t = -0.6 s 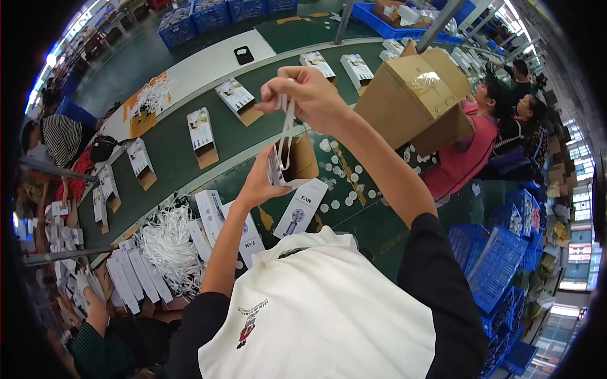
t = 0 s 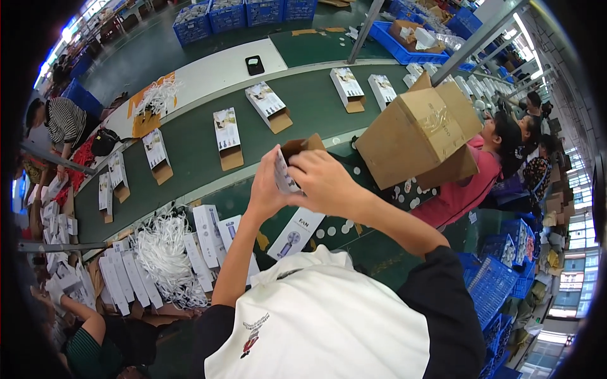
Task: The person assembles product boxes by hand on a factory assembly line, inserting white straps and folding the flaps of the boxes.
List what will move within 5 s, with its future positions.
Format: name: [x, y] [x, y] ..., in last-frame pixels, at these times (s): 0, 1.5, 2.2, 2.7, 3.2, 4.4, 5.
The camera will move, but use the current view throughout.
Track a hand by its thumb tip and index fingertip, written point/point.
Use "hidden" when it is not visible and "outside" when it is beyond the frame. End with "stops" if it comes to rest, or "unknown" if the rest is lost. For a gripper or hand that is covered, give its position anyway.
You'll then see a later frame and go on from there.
white fan product box: [296, 234] [224, 318] [84, 297] [63, 292] hidden [70, 281] [163, 296]
white strap: hidden hidden [104, 234] [131, 11] hidden [216, 64] [281, 183]
left hand: [301, 191]/[280, 146] [238, 327]/[219, 316] [72, 281]/[80, 235] [38, 194]/[66, 108] unknown
right hand: [297, 194]/[295, 171] [174, 215]/[175, 210] [40, 208]/[46, 219] unknown

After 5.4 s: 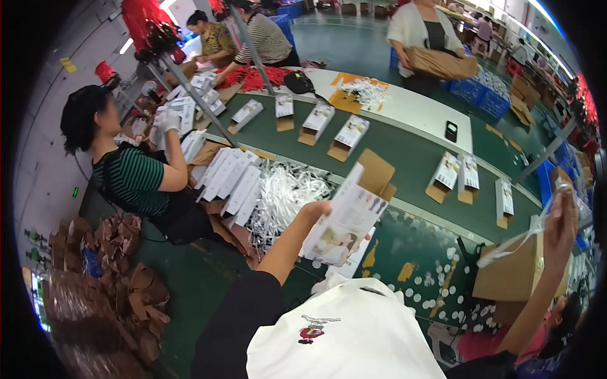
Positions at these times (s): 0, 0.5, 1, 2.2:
white fan product box: [348, 216] [424, 262] [385, 255] [404, 239]
white strap: [526, 235] [470, 216] [491, 252] [509, 174]
left hand: [320, 218]/[355, 212] [385, 269]/[454, 232] [352, 260]/[394, 258] [378, 254]/[411, 226]
right hand: [561, 197]/[556, 184] [488, 207]/[479, 215] [530, 230]/[527, 226] [525, 161]/[516, 189]

